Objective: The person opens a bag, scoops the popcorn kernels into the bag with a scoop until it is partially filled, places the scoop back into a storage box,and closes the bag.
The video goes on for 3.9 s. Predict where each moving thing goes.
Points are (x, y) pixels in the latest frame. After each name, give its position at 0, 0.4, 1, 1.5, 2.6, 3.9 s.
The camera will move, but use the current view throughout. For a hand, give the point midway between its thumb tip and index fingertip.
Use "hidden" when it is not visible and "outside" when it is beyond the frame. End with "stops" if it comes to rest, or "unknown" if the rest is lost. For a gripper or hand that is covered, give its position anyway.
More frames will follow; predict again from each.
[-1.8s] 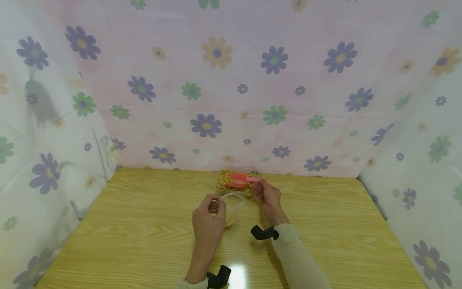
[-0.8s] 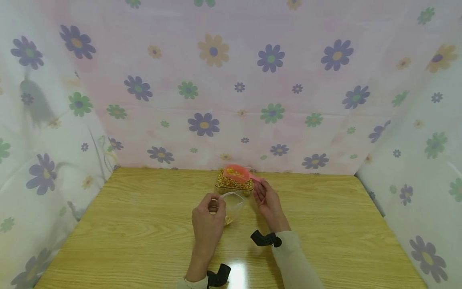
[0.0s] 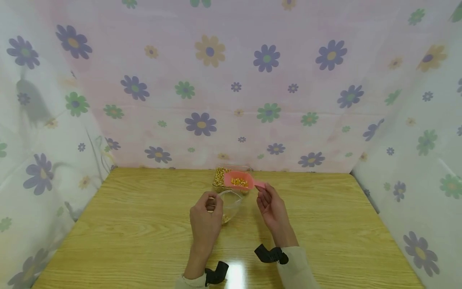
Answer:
pink plastic scoop: (241, 181) (243, 192) (246, 202) (243, 200) (239, 198) (246, 177)
right hand: (261, 183) (263, 191) (267, 198) (260, 193) (246, 192) (251, 173)

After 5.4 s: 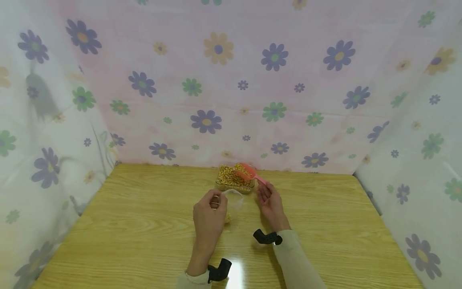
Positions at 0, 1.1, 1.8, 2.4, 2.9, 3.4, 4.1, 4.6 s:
pink plastic scoop: (248, 173) (245, 181) (249, 199) stops
right hand: (261, 181) (267, 187) (271, 202) (267, 200) stops

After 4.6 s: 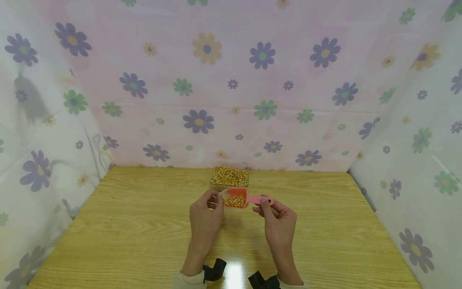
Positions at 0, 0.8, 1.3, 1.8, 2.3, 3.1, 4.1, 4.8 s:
pink plastic scoop: (240, 197) (242, 199) (254, 186) (246, 179) (240, 178) (237, 177) (235, 178) (241, 190)
right hand: (257, 197) (256, 197) (268, 186) (254, 178) (250, 176) (251, 179) (252, 188) (260, 199)

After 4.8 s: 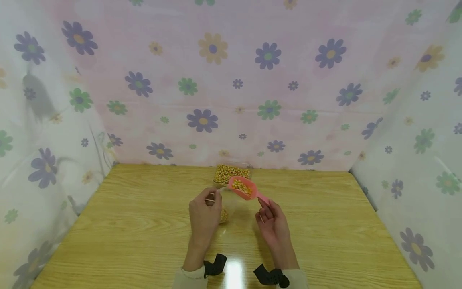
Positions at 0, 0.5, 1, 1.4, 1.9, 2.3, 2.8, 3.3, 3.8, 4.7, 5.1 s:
pink plastic scoop: (245, 189) (244, 196) (243, 196) (243, 196) (243, 197) (244, 197) (245, 197) (245, 197) (245, 197) (245, 196) (258, 180)
right hand: (264, 198) (266, 199) (265, 197) (263, 197) (264, 197) (264, 196) (264, 196) (263, 197) (262, 197) (262, 197) (270, 180)

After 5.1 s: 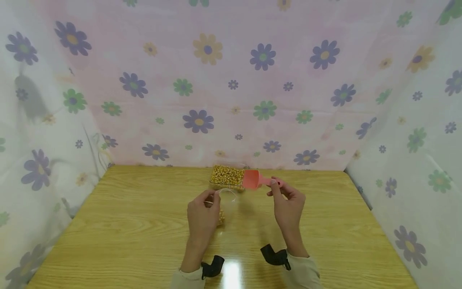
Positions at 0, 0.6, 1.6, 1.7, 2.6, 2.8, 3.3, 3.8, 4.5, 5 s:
pink plastic scoop: (254, 180) (243, 176) (236, 178) (236, 177) (235, 177) (236, 177) (236, 179) (236, 181) (238, 183) (239, 187)
right hand: (266, 180) (246, 174) (248, 177) (249, 178) (251, 184) (252, 184) (251, 186) (253, 187) (255, 189) (258, 192)

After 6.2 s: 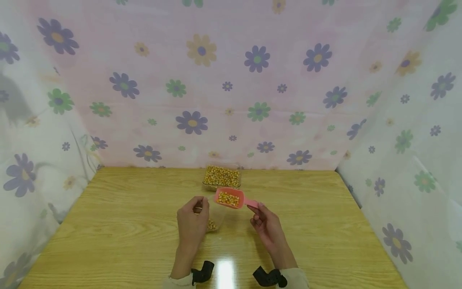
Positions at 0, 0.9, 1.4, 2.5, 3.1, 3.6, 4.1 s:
pink plastic scoop: (232, 198) (227, 204) (226, 205) (235, 177) (231, 178) stops
right hand: (253, 202) (243, 201) (237, 203) (239, 176) (241, 179) (243, 182) (246, 185)

